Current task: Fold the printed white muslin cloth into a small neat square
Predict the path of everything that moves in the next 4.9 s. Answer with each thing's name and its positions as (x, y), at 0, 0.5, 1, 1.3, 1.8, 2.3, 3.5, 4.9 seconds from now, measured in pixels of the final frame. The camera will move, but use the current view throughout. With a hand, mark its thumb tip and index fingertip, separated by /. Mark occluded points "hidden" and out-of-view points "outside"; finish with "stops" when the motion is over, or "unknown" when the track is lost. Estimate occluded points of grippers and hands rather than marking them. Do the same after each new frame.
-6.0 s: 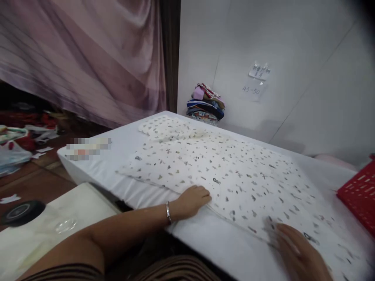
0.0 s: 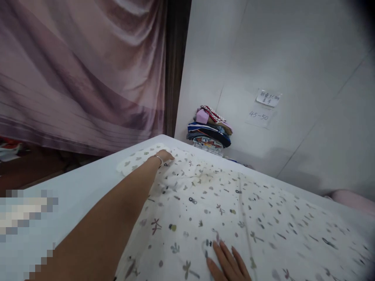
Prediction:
printed white muslin cloth: (234, 215) (235, 214) (233, 215) (239, 232) (251, 245) (256, 249) (254, 254) (276, 273)
left hand: (174, 159)/(170, 156) (171, 152)/(166, 152) (153, 161)/(150, 167) (120, 195)/(122, 202) (98, 238)/(97, 235) (74, 251)/(70, 248) outside (17, 273)/outside

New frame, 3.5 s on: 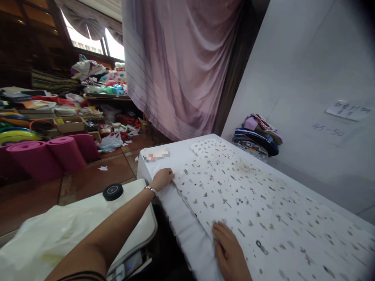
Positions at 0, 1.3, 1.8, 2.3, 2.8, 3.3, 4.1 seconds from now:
printed white muslin cloth: (270, 203) (284, 223) (272, 218) (315, 251) (343, 273) outside outside
left hand: (173, 175)/(172, 177) (169, 167)/(168, 171) unknown
right hand: (216, 241)/(211, 230) (222, 243)/(224, 218) (253, 240)/(258, 223) (285, 240)/(280, 228) outside outside outside

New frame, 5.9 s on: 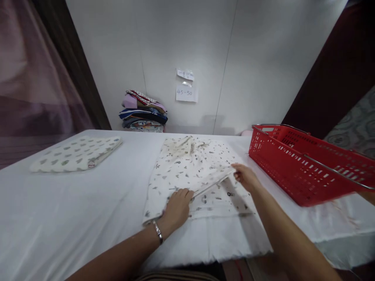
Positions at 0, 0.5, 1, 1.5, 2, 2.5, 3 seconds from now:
printed white muslin cloth: (193, 168) (200, 171) (198, 170) (198, 170) (198, 171) stops
left hand: (184, 207)/(195, 198) (164, 211)/(176, 208) (162, 217)/(166, 214) (163, 218)/(164, 216) (161, 219)/(164, 222) (194, 208)/(200, 210) (200, 214)/(204, 220)
right hand: (233, 171)/(231, 169) (266, 195)/(264, 191) (269, 206)/(268, 201) (272, 209)/(270, 207) (274, 210)/(270, 209) (272, 208)/(271, 209) (265, 207)/(260, 207)

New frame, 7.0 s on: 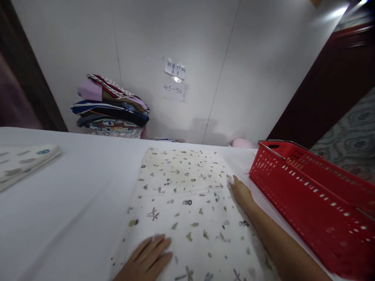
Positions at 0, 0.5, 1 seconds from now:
printed white muslin cloth: (187, 199) (188, 213) (190, 217)
left hand: outside/(176, 256) outside/(174, 260) outside
right hand: (232, 184)/(233, 177) (238, 195)/(240, 187) (242, 197)/(245, 196)

